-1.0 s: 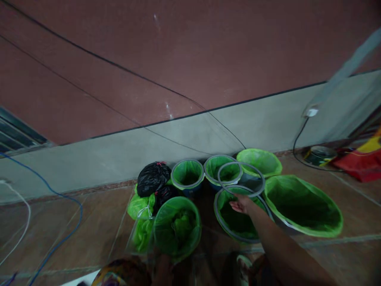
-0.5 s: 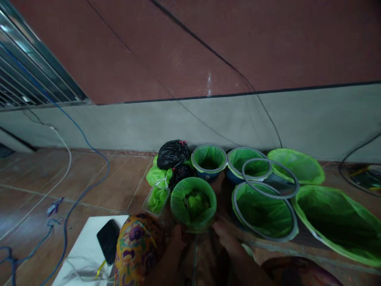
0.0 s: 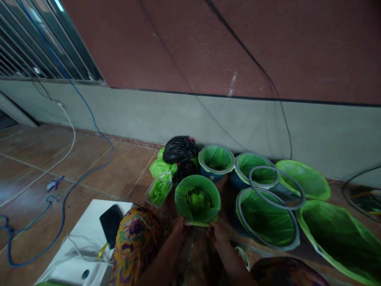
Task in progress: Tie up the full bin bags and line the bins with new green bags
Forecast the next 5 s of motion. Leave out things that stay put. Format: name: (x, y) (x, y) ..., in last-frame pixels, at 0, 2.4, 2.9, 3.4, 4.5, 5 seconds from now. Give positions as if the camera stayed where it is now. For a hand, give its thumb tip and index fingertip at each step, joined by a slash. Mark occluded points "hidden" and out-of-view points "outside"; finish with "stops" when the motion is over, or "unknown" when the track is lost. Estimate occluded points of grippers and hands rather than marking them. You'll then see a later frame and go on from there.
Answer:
green drawstring bin bag: (198, 200) (197, 199) (197, 195) (197, 195) hidden (197, 191)
right hand: (210, 222)/(211, 224) (218, 197)/(219, 203) (220, 188)/(217, 191) (217, 181)/(216, 188) unknown

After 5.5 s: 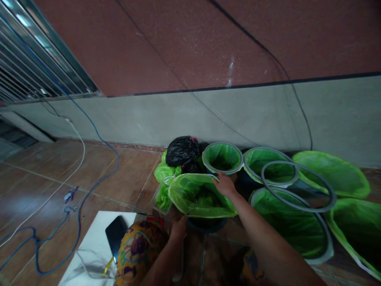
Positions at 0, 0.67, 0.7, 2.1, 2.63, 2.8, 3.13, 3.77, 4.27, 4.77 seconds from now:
green drawstring bin bag: (201, 197) (202, 200) (202, 200) (203, 206) (206, 206) stops
left hand: (189, 210)/(186, 211) (192, 212)/(192, 215) (192, 211)/(192, 214) (199, 179)/(198, 184) (206, 187)/(207, 185) (210, 190)/(211, 194) (212, 194)/(212, 199) (200, 183)/(202, 187) stops
right hand: (214, 179)/(217, 173) (213, 174)/(209, 173) (213, 173)/(209, 172) (204, 185)/(200, 175) (203, 178)/(204, 188) (204, 174)/(202, 181) unknown

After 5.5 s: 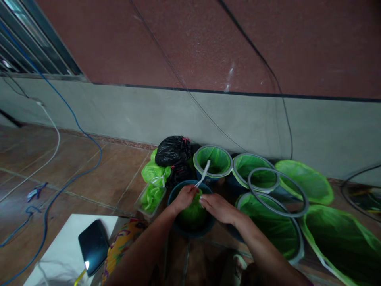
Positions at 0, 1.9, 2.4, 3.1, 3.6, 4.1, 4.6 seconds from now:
left hand: (198, 190)/(199, 196) (200, 204)/(205, 202) (198, 194)/(204, 193) (199, 192)/(201, 195) (199, 191)/(202, 195) (191, 191)/(195, 194) (191, 185)/(191, 193)
right hand: (200, 201)/(205, 210) (207, 189)/(202, 187) (200, 194)/(196, 194) (205, 189)/(204, 189) (205, 186)/(204, 188) (209, 191)/(208, 194) (208, 189)/(210, 195)

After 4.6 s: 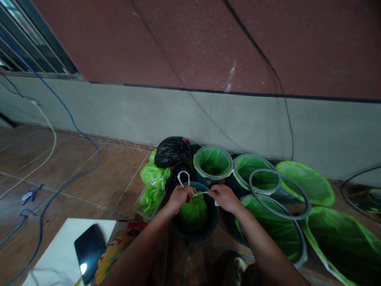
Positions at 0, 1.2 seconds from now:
left hand: (191, 188)/(192, 196) (201, 193)/(200, 194)
right hand: (209, 192)/(211, 198) (203, 194)/(201, 198)

